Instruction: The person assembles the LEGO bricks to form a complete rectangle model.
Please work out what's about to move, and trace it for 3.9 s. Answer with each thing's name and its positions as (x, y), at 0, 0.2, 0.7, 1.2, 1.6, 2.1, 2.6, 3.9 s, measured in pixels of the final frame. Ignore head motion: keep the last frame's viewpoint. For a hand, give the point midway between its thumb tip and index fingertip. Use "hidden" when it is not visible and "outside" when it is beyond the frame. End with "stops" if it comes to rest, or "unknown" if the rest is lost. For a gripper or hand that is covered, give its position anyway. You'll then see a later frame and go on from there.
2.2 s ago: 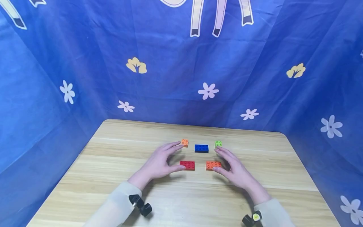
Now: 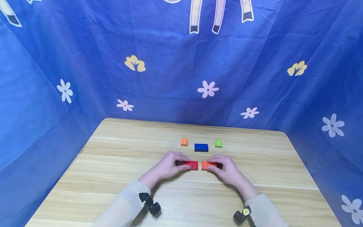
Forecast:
long blue LEGO brick: (201, 148) (201, 148) (201, 148) (201, 148) (201, 148) (201, 148) (201, 147) (199, 155)
right hand: (198, 166) (197, 166) (196, 166) (198, 163) (199, 152) (194, 147) (192, 147) (190, 156)

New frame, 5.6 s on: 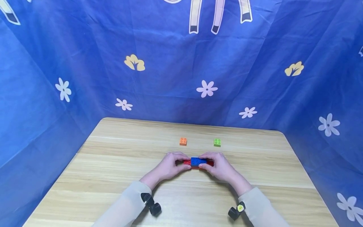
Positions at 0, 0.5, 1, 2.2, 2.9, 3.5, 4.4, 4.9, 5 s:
right hand: (189, 163) (189, 164) (190, 163) (191, 164) (191, 164) (201, 155) (209, 143) stops

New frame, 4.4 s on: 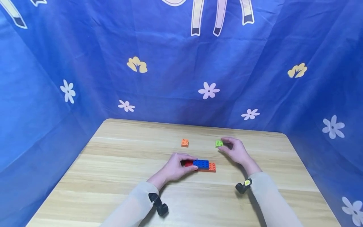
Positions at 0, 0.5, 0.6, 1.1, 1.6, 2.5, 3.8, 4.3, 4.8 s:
small green LEGO brick: (219, 144) (220, 144) (219, 144) (220, 144) (220, 147) (214, 159) (212, 164) stops
right hand: (211, 144) (210, 144) (210, 144) (210, 144) (210, 147) (204, 161) (200, 165) stops

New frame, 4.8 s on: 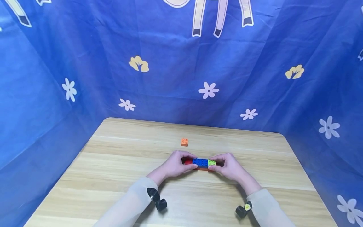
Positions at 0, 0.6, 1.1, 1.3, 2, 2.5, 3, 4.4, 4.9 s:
small orange LEGO brick: (184, 143) (184, 143) (184, 143) (184, 143) (185, 141) (185, 141) (186, 142) (190, 159) (190, 160)
left hand: (187, 163) (184, 154) (180, 143) (179, 141) (178, 141) (177, 141) (178, 143) (182, 161) (182, 161)

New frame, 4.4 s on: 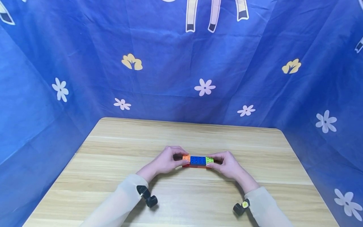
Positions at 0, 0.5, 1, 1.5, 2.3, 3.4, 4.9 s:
long red LEGO brick: (190, 166) (191, 166) (192, 166) (192, 167) (192, 166) (190, 163) (191, 158)
long orange LEGO brick: (202, 166) (203, 166) (203, 166) (203, 167) (205, 167) (205, 164) (204, 159)
long blue LEGO brick: (198, 161) (198, 161) (199, 161) (198, 160) (198, 160) (198, 157) (198, 152)
small green LEGO brick: (209, 161) (209, 161) (210, 161) (210, 160) (210, 160) (209, 158) (208, 154)

